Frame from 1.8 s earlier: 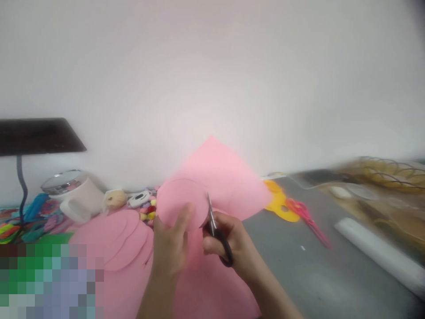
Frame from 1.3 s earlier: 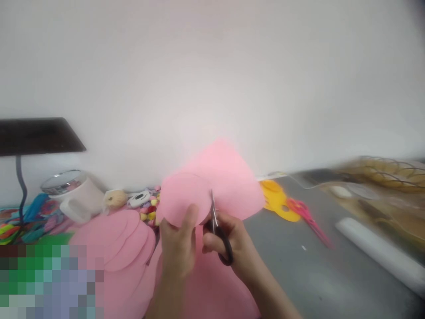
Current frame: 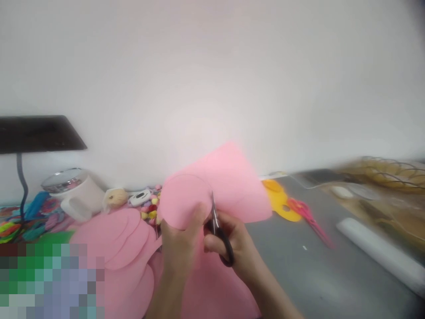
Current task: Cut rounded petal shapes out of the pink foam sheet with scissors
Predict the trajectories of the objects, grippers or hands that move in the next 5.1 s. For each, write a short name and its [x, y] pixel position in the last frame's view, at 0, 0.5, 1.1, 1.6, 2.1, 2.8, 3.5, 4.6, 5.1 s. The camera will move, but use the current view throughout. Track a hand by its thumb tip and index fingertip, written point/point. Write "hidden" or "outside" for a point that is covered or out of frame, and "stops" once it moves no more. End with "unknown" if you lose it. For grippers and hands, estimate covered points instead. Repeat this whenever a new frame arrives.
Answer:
large pink foam sheet: [223, 186] [224, 186] [226, 187] [225, 189] [223, 189] [226, 191] [223, 194] [227, 197] [227, 199]

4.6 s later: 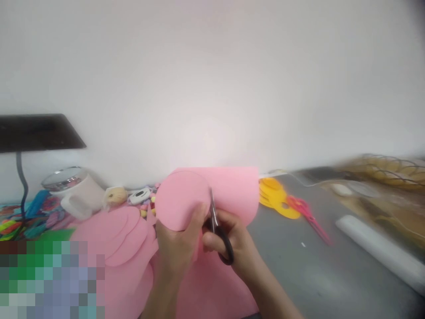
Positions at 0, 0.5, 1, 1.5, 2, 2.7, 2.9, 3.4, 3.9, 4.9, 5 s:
large pink foam sheet: [224, 195] [225, 197] [229, 200] [229, 199] [230, 199] [232, 203] [232, 203] [232, 203] [232, 204] [229, 206] [230, 210]

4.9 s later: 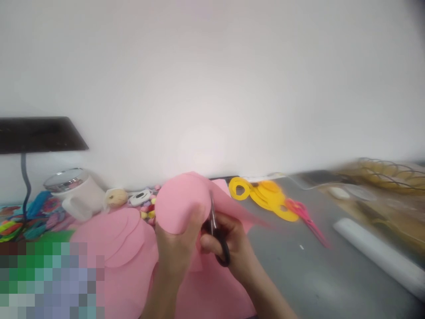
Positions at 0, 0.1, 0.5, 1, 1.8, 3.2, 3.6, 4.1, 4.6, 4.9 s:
left hand: [199, 205]/[194, 211] [201, 206]/[196, 208] [201, 207]/[200, 212] [201, 207]/[196, 209] [200, 206]/[194, 215] [200, 207]/[195, 214] [205, 207]/[203, 217] [205, 210]/[203, 212] [204, 212]/[204, 226] [204, 211]/[203, 234]
right hand: [192, 241]/[206, 238] [194, 240]/[208, 235] [197, 240]/[213, 233] [197, 236]/[204, 231] [192, 239]/[204, 233] [199, 235]/[204, 230] [196, 236]/[202, 227] [196, 233]/[213, 233] [196, 233]/[212, 235] [196, 234]/[208, 241]

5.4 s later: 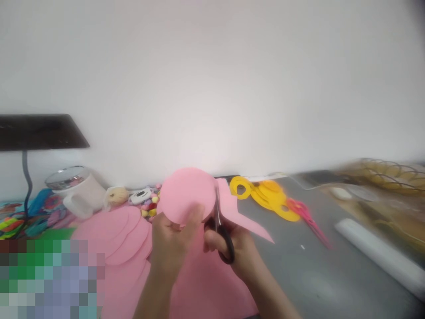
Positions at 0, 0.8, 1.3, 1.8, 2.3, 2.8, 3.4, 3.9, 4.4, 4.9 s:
large pink foam sheet: [231, 213] [231, 215] [231, 215] [230, 213] [231, 213] [211, 259] stops
left hand: [204, 207]/[199, 223] [204, 208]/[201, 205] [203, 208]/[200, 206] [197, 203]/[191, 227] [206, 208]/[202, 207] [203, 208]/[204, 208] [204, 208]/[200, 202] [203, 208]/[197, 206] [201, 207]/[196, 216] [202, 211]/[196, 221]
right hand: [196, 237]/[208, 239] [195, 239]/[214, 234] [196, 240]/[215, 241] [193, 240]/[203, 235] [196, 240]/[216, 238] [196, 239]/[217, 240] [197, 239]/[218, 240] [198, 236]/[214, 241] [198, 236]/[208, 241] [201, 235]/[210, 235]

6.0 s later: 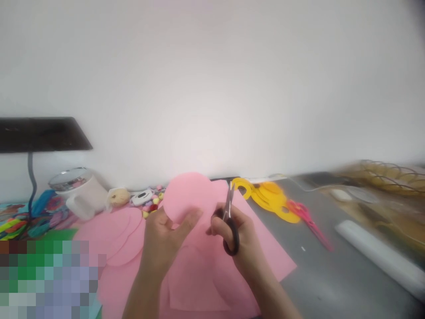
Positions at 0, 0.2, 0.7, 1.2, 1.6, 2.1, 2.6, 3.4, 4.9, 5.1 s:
black-handled scissors: [228, 220] [236, 218] [223, 224] [220, 229] [218, 230] [220, 229] [220, 227] [219, 228] [221, 225] [236, 216]
left hand: [199, 208]/[196, 217] [201, 207]/[199, 210] [200, 206]/[197, 216] [201, 208]/[197, 219] [198, 208]/[193, 221] [200, 210]/[194, 226] [200, 208]/[195, 220] [198, 204]/[195, 215] [196, 207]/[192, 218] [200, 210]/[194, 220]
right hand: [210, 220]/[213, 221] [217, 212]/[217, 206] [202, 222]/[206, 220] [200, 233]/[209, 235] [197, 234]/[209, 235] [197, 234]/[211, 235] [197, 233]/[214, 235] [203, 234]/[206, 232] [205, 228]/[207, 225] [219, 211]/[219, 209]

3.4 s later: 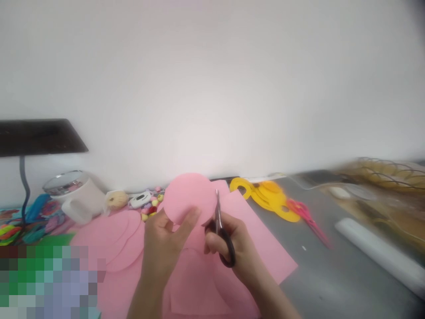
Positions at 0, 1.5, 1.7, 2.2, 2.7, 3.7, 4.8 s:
black-handled scissors: [220, 230] [222, 227] [237, 218] [229, 224] [219, 231] [219, 233] [223, 229]
round pink foam petal: [190, 200] [188, 200] [194, 205] [192, 203] [189, 211] [188, 212] [188, 207]
left hand: [198, 207]/[195, 218] [195, 210]/[192, 221] [200, 213]/[194, 223] [199, 206]/[191, 221] [195, 212]/[181, 232] [194, 212]/[178, 235] [191, 207]/[182, 230]
right hand: [203, 237]/[206, 235] [205, 230]/[207, 228] [219, 213]/[219, 210] [207, 223]/[213, 224] [198, 245]/[211, 237] [197, 245]/[213, 239] [201, 229]/[210, 229]

